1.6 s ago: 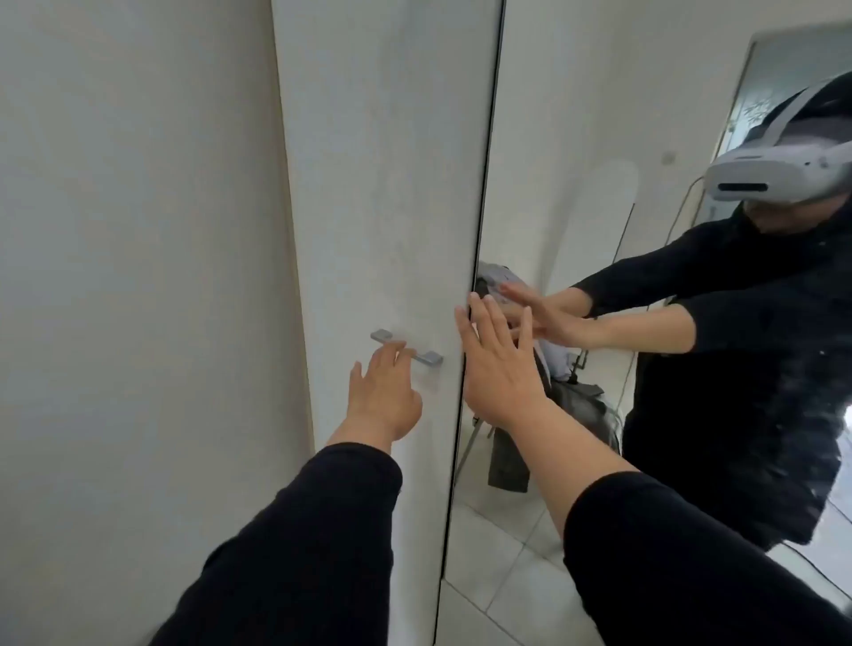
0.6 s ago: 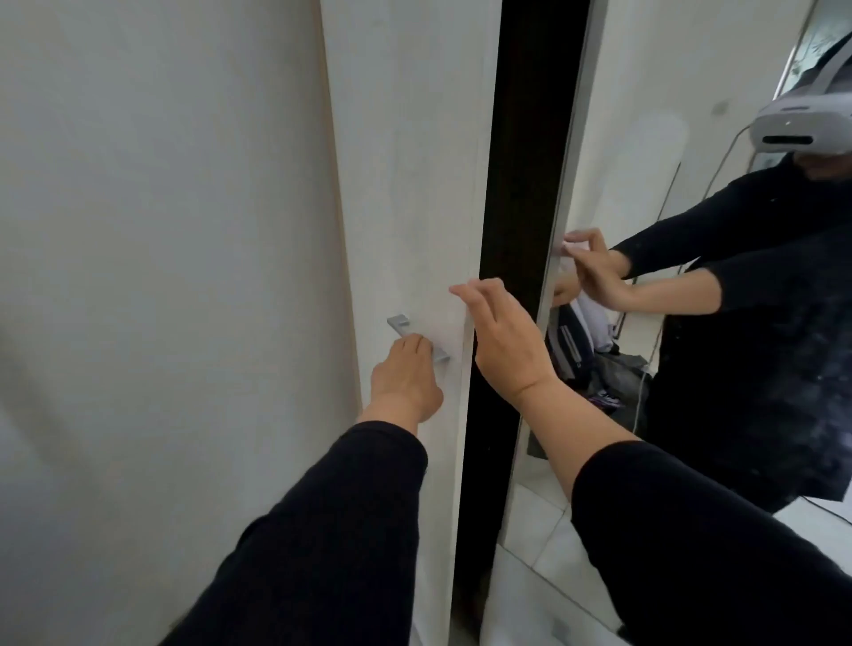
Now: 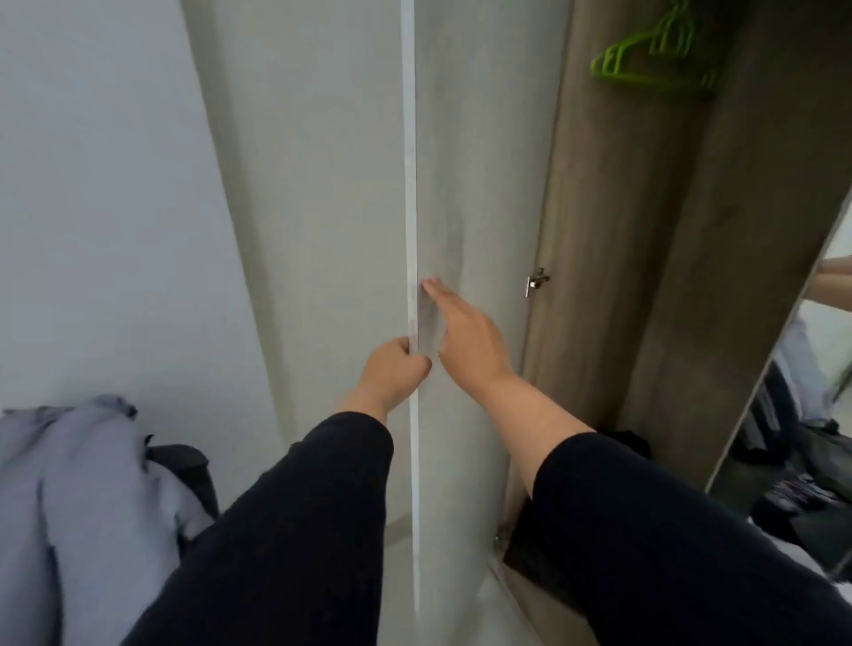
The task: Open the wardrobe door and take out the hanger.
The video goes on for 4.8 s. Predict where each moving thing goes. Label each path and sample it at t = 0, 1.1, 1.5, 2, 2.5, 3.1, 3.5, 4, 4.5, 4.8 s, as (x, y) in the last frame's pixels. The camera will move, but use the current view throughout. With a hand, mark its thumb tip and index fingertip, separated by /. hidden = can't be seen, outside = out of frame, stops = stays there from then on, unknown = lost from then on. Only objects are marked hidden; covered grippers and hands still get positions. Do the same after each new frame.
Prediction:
white wardrobe door: (473, 253) (438, 133) stops
green plastic hanger: (646, 60) (646, 60) (646, 60) (646, 60) (652, 36) (663, 42) (671, 40) (676, 16) (669, 69) (644, 160)
green plastic hanger: (662, 64) (662, 64) (662, 64) (662, 64) (665, 43) (693, 38) outside outside outside outside
left hand: (420, 368)/(431, 361) (462, 215)/(476, 184) (553, 145)/(560, 120) (606, 66)/(610, 44) (624, 34)/(619, 33) (650, 51)/(642, 62) (654, 53)/(645, 63) (660, 40)/(651, 50) (648, 91)/(649, 98) (625, 182)/(626, 190)
right hand: (459, 329)/(429, 274) (540, 244)/(525, 198) (622, 165)/(622, 126) (640, 93)/(644, 68) (645, 82)/(643, 67) (697, 47)/(703, 61) (774, 12)/(777, 23) outside (793, 102)/outside (680, 182)/(677, 190)

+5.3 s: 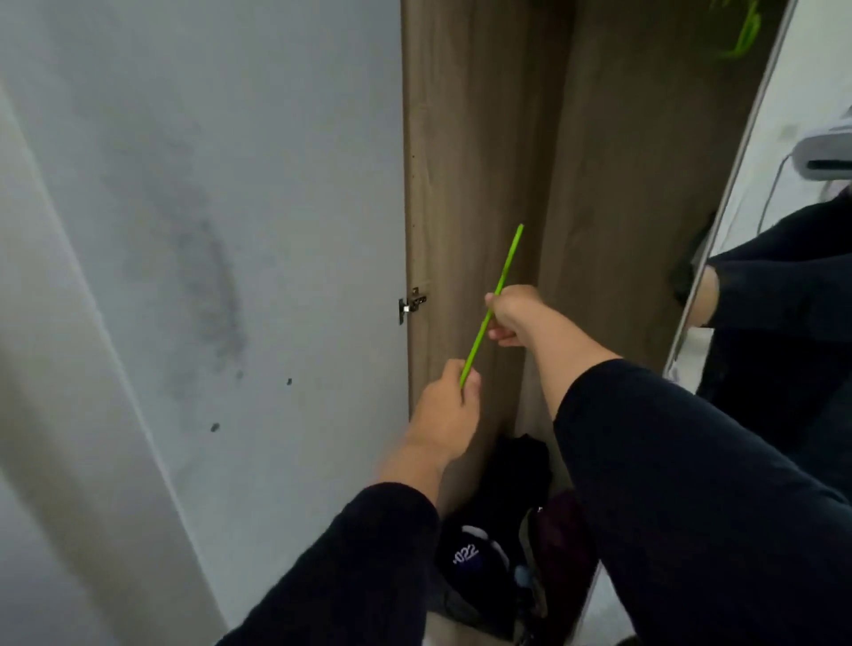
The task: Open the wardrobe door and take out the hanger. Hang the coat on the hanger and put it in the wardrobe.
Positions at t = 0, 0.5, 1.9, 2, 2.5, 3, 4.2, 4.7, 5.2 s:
green plastic hanger: (490, 313) (519, 401) outside outside outside outside (235, 462) (689, 465) (771, 571)
left hand: (474, 371)/(474, 385) (412, 379)/(400, 342) outside outside outside outside (94, 587)/(98, 595) (344, 604)/(340, 597) (462, 421)/(449, 460)
right hand: (485, 297)/(487, 313) (528, 358)/(526, 376) outside outside outside outside (274, 483)/(257, 519) (688, 471)/(690, 519) (745, 504)/(738, 567)

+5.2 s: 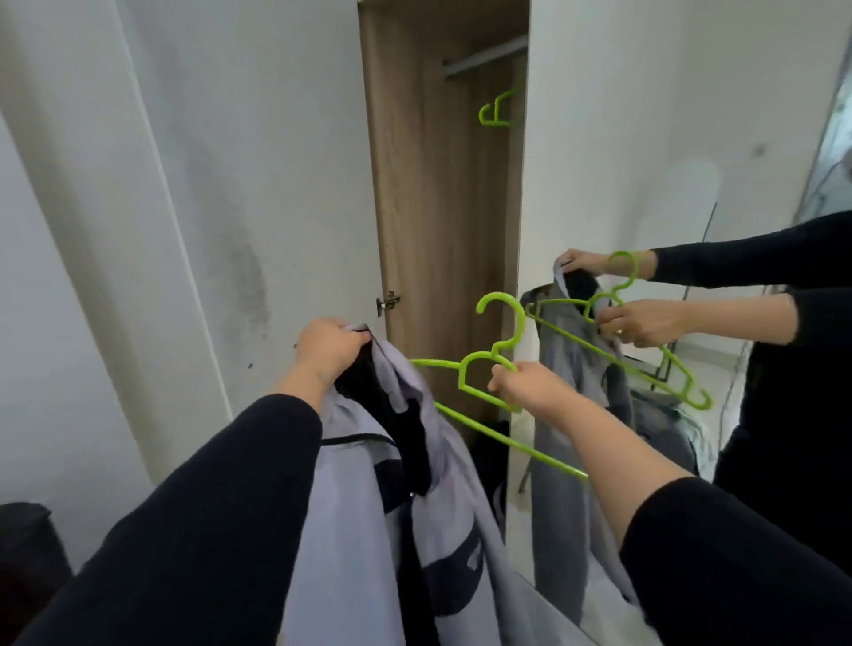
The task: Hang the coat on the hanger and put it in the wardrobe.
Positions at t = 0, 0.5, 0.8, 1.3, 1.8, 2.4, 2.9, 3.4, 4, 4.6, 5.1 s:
green plastic hanger: (486, 384) (528, 373) (471, 378) (473, 345) (481, 322) (457, 236) (377, 287) (392, 291) (429, 253) (446, 290) (465, 341)
grey jacket with black lining: (399, 513) (371, 479) (392, 470) (434, 479) (416, 471) (404, 430) (422, 435) (420, 419) (425, 393) (454, 433) (457, 457)
left hand: (367, 334)/(360, 352) (383, 315)/(377, 326) (439, 293)/(435, 298) (447, 324)/(453, 312) (453, 307)/(440, 312) (432, 231)/(419, 241) (367, 290)/(369, 283) (360, 289)/(362, 279) (410, 241)/(411, 232) (436, 287)/(435, 273) (375, 296)/(388, 297)
right hand: (494, 366)/(488, 394) (541, 348)/(528, 401) (487, 356)/(480, 373) (500, 324)/(493, 347) (504, 330)/(520, 307) (475, 414)/(485, 411) (564, 312)/(550, 317) (523, 256)/(508, 268) (473, 246)/(476, 227) (450, 190)/(443, 212) (460, 248)/(455, 270)

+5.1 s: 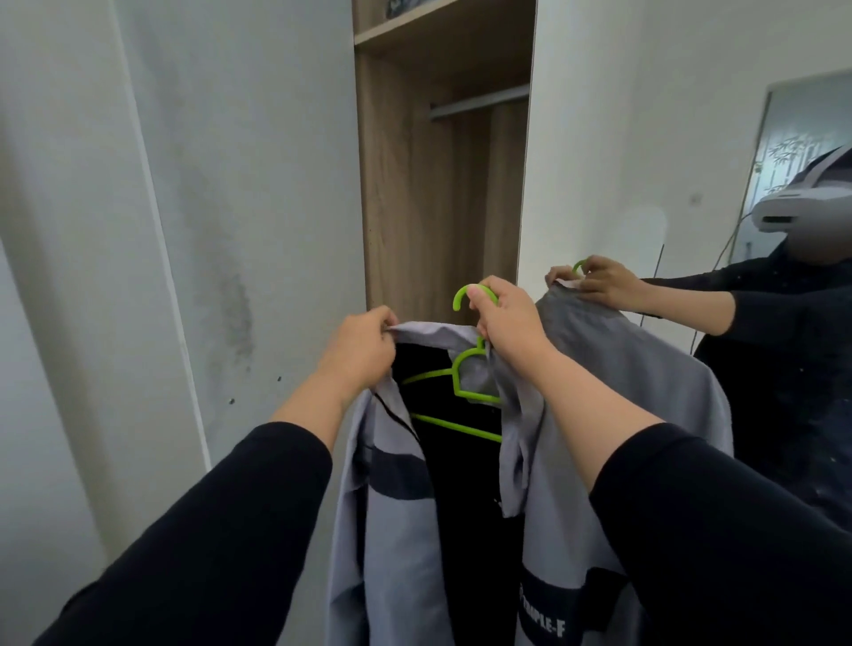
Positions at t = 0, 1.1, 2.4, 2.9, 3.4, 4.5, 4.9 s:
green plastic hanger: (479, 380) (480, 358) (416, 274) (444, 192) (468, 105) (449, 124) (453, 125)
green plastic hanger: (511, 152) (511, 152) (511, 152) (511, 152) (509, 144) (468, 139) (452, 214)
grey jacket with black lining: (466, 499) (467, 492) (447, 407) (436, 308) (472, 244) (455, 237) (438, 267)
left hand: (383, 332)/(395, 332) (450, 361)/(450, 344) (449, 294)/(427, 295) (448, 230)/(456, 225) (477, 137)/(483, 140) (462, 156)/(462, 166) (431, 198)/(430, 194)
right hand: (473, 286)/(470, 308) (484, 247)/(480, 272) (477, 307)/(458, 301) (498, 204)/(505, 191) (527, 149)/(544, 121) (514, 141)/(514, 134) (480, 235)/(483, 230)

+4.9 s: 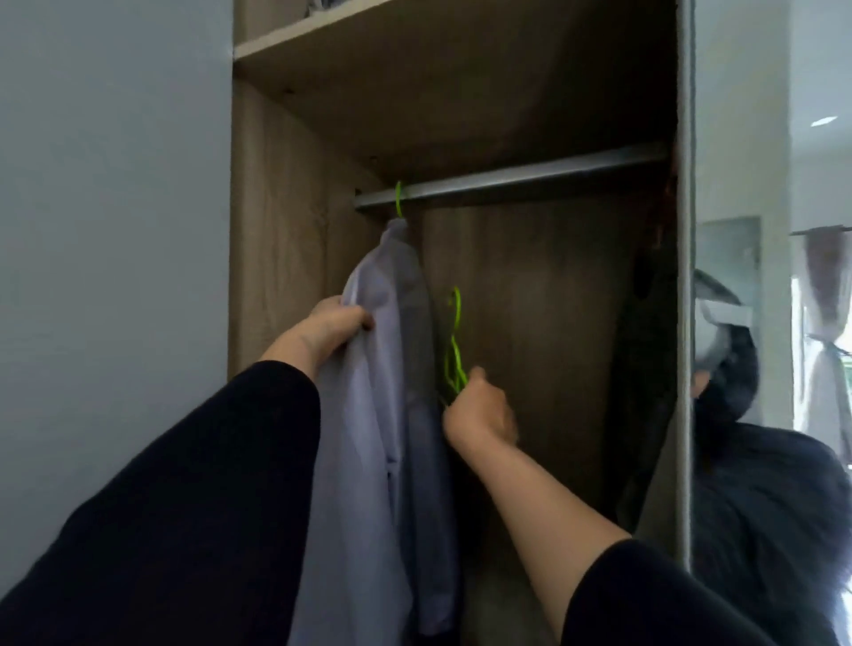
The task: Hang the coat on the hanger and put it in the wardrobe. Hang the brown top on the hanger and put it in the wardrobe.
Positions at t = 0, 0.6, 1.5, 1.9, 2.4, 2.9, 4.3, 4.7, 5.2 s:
green plastic hanger: (457, 366) (469, 627) hidden hidden hidden hidden hidden hidden hidden
grey jacket with black lining: (379, 440) (462, 471) stops
left hand: (372, 322)/(367, 314) outside/(368, 576) unknown
right hand: (470, 391)/(469, 379) outside/(477, 635) unknown

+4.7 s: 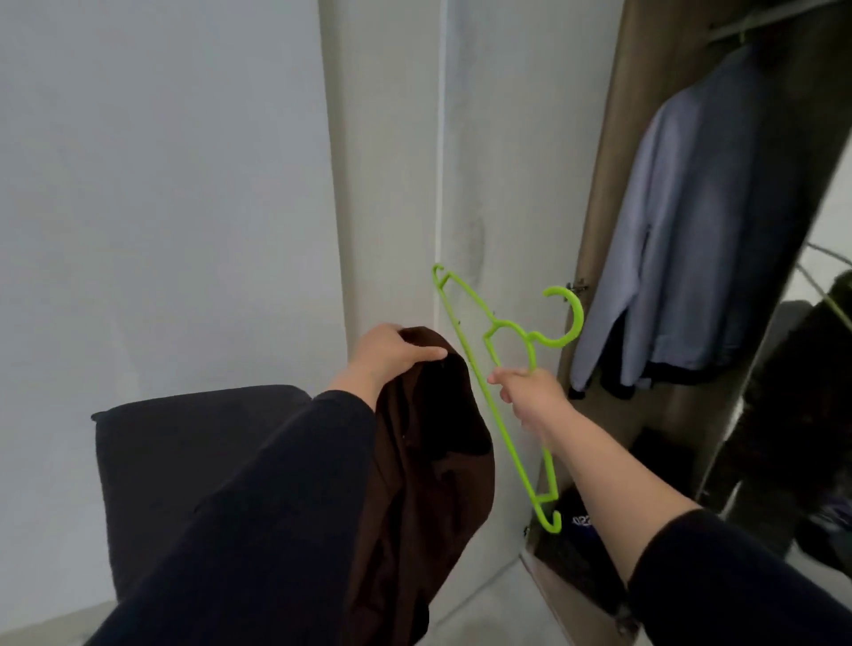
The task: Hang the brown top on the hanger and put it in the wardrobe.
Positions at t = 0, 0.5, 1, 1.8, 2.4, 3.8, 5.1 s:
green plastic hanger: (510, 360) (685, 419) (711, 405) (687, 372) (674, 297) (568, 300) (788, 280)
brown long-sleeved top: (419, 480) (519, 483) (591, 526) (641, 540) (582, 460) (579, 477) (786, 494)
left hand: (448, 352)/(425, 350) (525, 277)/(497, 307) (628, 316)/(601, 343) (711, 334)/(643, 323) (666, 257)/(610, 277) (542, 264)/(523, 268) (629, 249)/(617, 292)
right hand: (494, 375)/(489, 384) (665, 425)/(685, 472) (697, 408)/(717, 446) (671, 374)/(702, 333) (670, 411)/(672, 421) (722, 373)/(691, 338) outside/(844, 236)

